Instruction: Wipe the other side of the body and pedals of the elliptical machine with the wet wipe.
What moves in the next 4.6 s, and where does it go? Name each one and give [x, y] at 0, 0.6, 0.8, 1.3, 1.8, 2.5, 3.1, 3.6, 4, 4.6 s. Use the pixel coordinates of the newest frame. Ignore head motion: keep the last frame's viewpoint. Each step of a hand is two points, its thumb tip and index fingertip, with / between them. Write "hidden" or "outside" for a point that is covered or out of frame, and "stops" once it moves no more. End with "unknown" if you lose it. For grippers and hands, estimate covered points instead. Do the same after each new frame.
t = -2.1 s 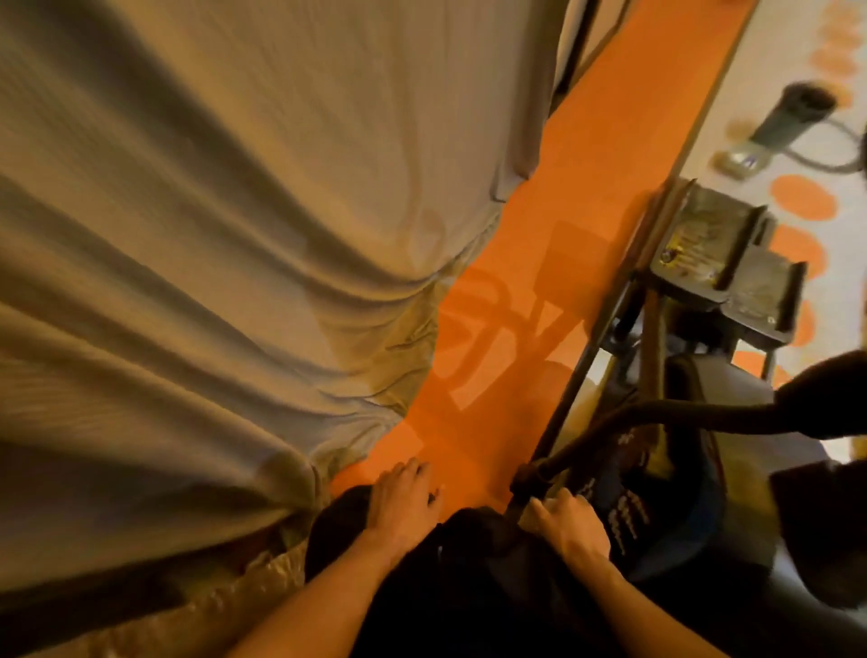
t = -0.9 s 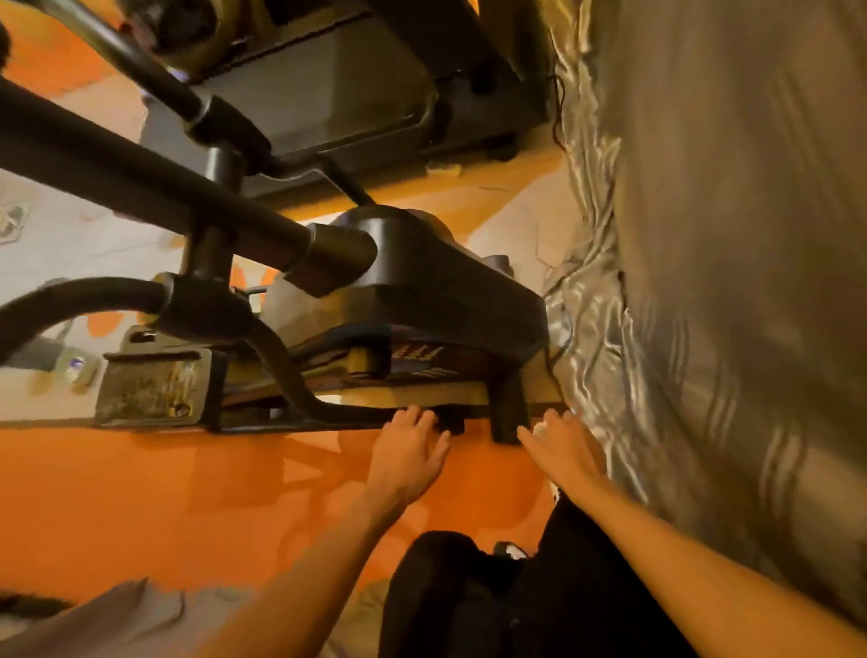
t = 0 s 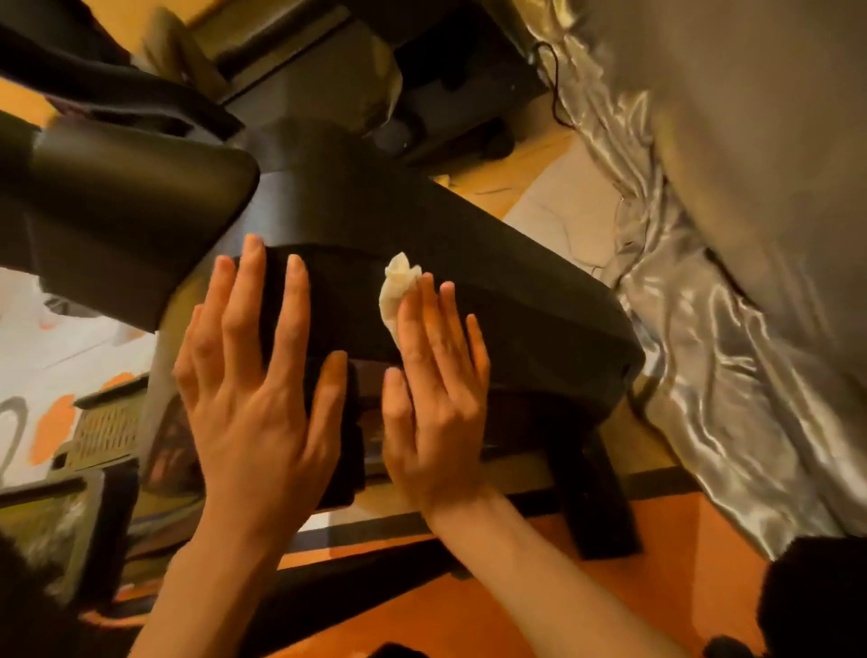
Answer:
white wet wipe: [397, 288] [562, 333] [432, 300] [493, 316] [497, 347] [471, 322] [525, 320] [609, 332] [555, 358] [591, 369]
left hand: [334, 346]/[284, 259] [379, 321]/[292, 247] [352, 318]/[283, 248] [346, 323]/[284, 251] [342, 325]/[287, 252] [373, 309]/[291, 252] [389, 317]/[344, 268] [476, 334]/[470, 268] stops
right hand: [401, 351]/[408, 289] [539, 383]/[560, 332] [430, 376]/[439, 288] [493, 381]/[491, 295] [490, 409]/[493, 343] [473, 392]/[474, 309] [519, 376]/[525, 316] [601, 368]/[613, 326] [551, 409]/[559, 357] [568, 407]/[594, 370]

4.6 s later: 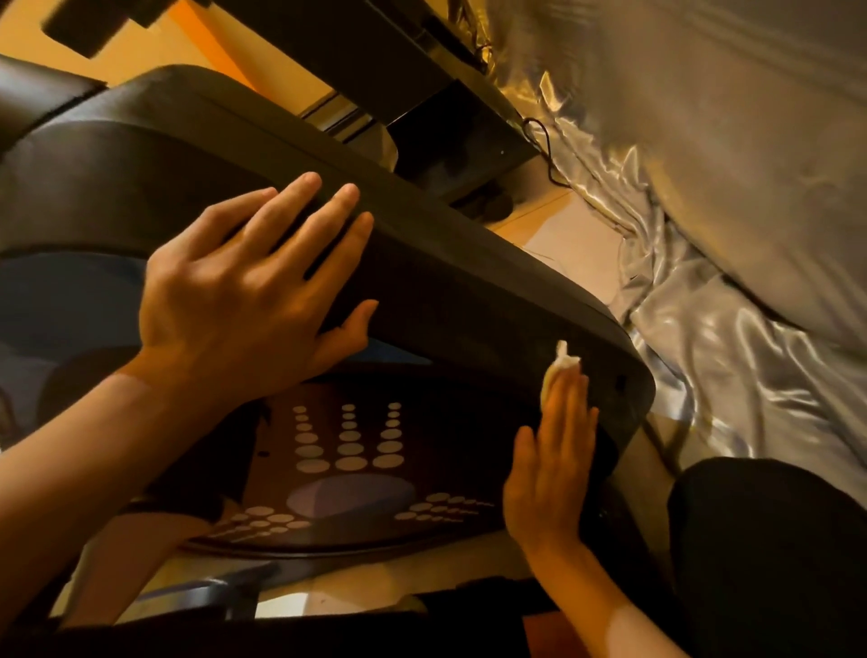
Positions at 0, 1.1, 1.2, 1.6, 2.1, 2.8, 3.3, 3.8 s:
white wet wipe: [559, 366] [607, 380] [613, 379] [636, 375] [588, 377] [601, 344] [466, 323] [529, 364]
right hand: [533, 416]/[566, 369] [582, 419]/[611, 389] [612, 422]/[636, 407] [610, 409]/[634, 377] [571, 431]/[593, 385] [583, 392]/[604, 352] [452, 397]/[473, 328] [497, 423]/[534, 366]

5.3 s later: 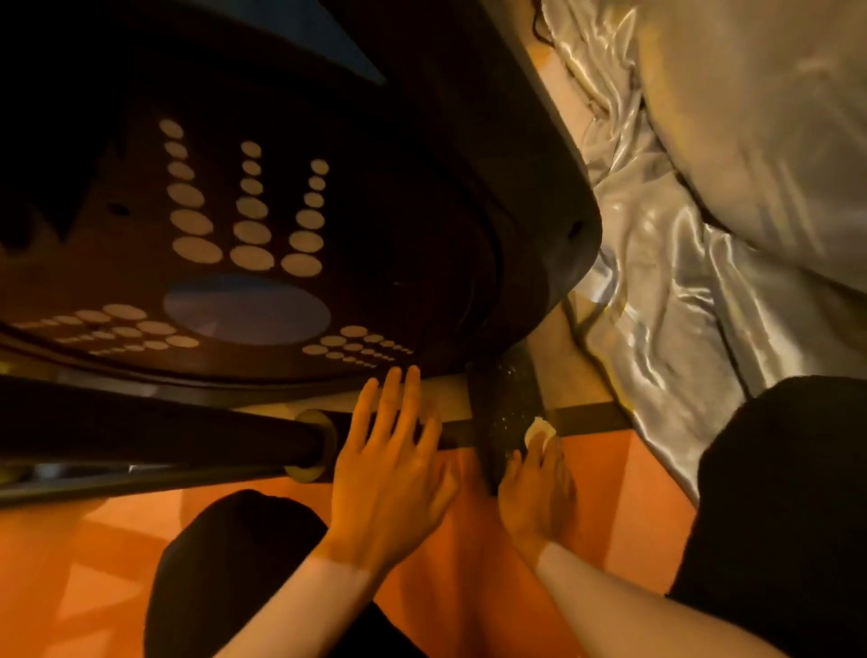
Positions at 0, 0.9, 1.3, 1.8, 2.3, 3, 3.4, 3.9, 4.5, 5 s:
white wet wipe: [539, 433] [525, 405] [515, 398] [512, 381] [532, 425] [511, 370] [522, 437] [510, 421] [494, 411] [479, 446]
left hand: [444, 462]/[418, 413] [433, 479]/[404, 443] [428, 478]/[401, 440] [429, 476]/[400, 442] [435, 482]/[406, 435] [438, 478]/[412, 438] [449, 478]/[418, 444] [446, 473]/[418, 439] [446, 476]/[420, 441] [444, 482]/[414, 441]
right hand: [515, 459]/[534, 452] [506, 441]/[532, 402] [502, 431]/[523, 396] [498, 409]/[521, 375] [511, 470]/[531, 435] [500, 409]/[516, 374] [506, 482]/[528, 443] [500, 465]/[513, 424] [486, 458]/[491, 416] [511, 476]/[480, 442]

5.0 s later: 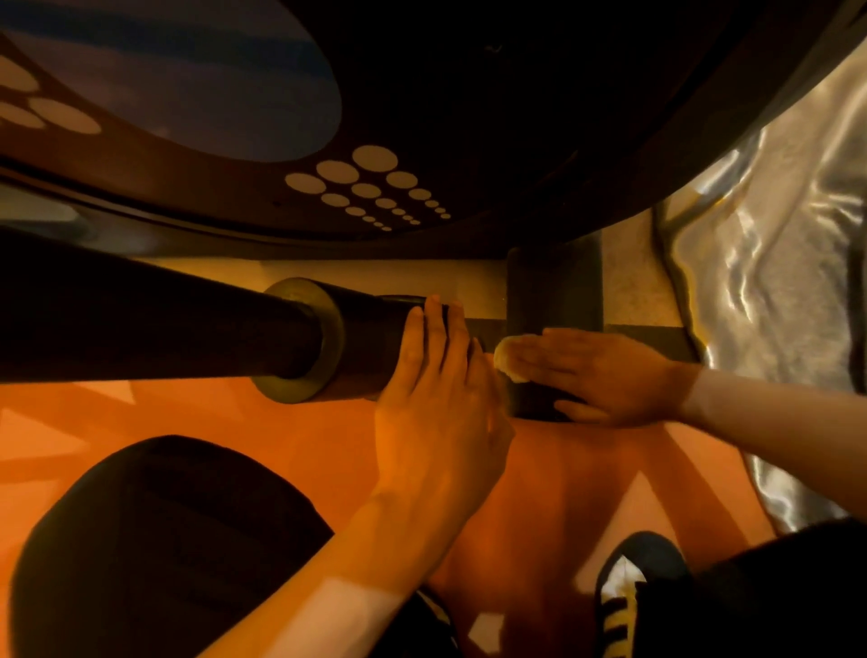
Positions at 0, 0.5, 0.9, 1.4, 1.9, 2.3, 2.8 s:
white wet wipe: [512, 357] [501, 291] [509, 333] [521, 317] [528, 328] [537, 339] [553, 360]
left hand: [477, 404]/[442, 343] [479, 399]/[443, 342] [478, 402]/[441, 344] [477, 402]/[439, 342] [483, 399]/[442, 347] [497, 396]/[453, 342] [495, 401]/[454, 352]
right hand: [548, 399]/[514, 352] [507, 337]/[508, 296] [548, 370]/[513, 323] [553, 361]/[528, 302] [547, 397]/[531, 326] [562, 400]/[539, 335] [599, 422]/[569, 359]

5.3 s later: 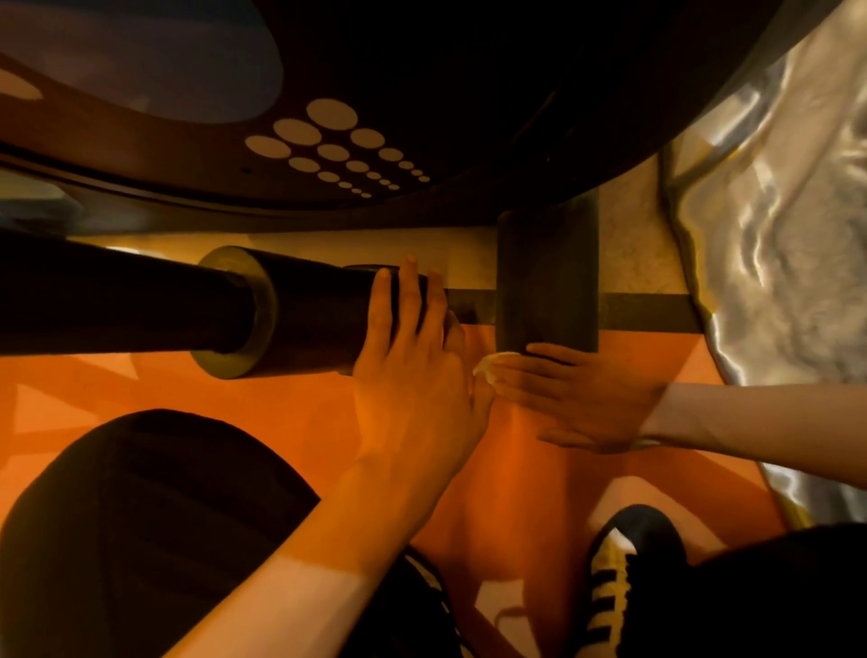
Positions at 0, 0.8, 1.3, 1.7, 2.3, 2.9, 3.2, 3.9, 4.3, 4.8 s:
white wet wipe: hidden [527, 305] [543, 273] [599, 232] [577, 238] [556, 244] [512, 323] [332, 204] [281, 278] [401, 279]

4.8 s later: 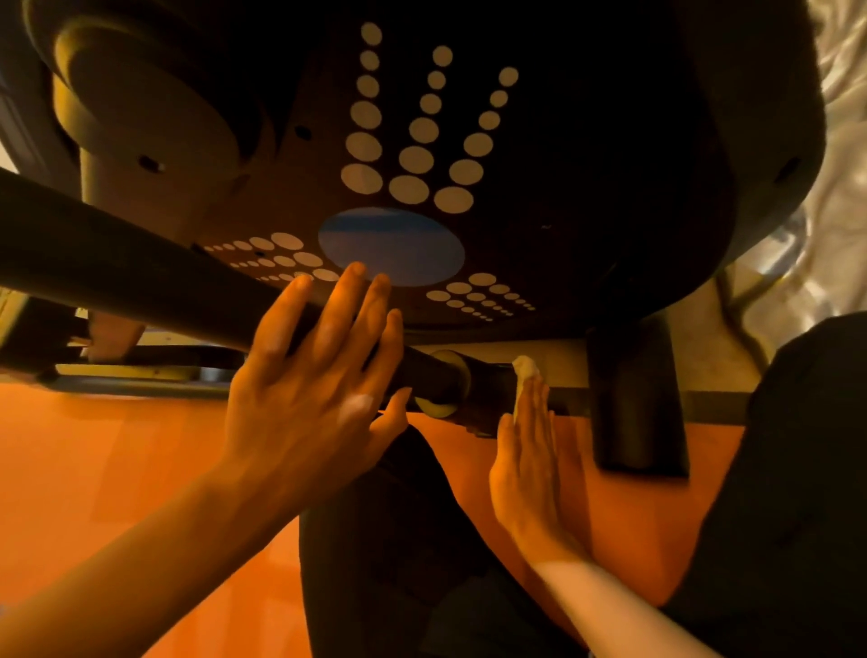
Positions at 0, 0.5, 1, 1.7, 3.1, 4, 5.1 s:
white wet wipe: [526, 370] [512, 355] [538, 372] [516, 353] [434, 346] [364, 305] [322, 290]
left hand: [385, 363]/[352, 298] [387, 361]/[360, 298] [387, 368]/[368, 296] [389, 363]/[369, 291] [428, 403]/[377, 307] outside outside
right hand: [512, 419]/[532, 377] [516, 395]/[521, 359] [548, 377]/[540, 372] [516, 400]/[524, 361] [444, 421]/[446, 350] [356, 406]/[381, 313] [308, 407]/[341, 292]

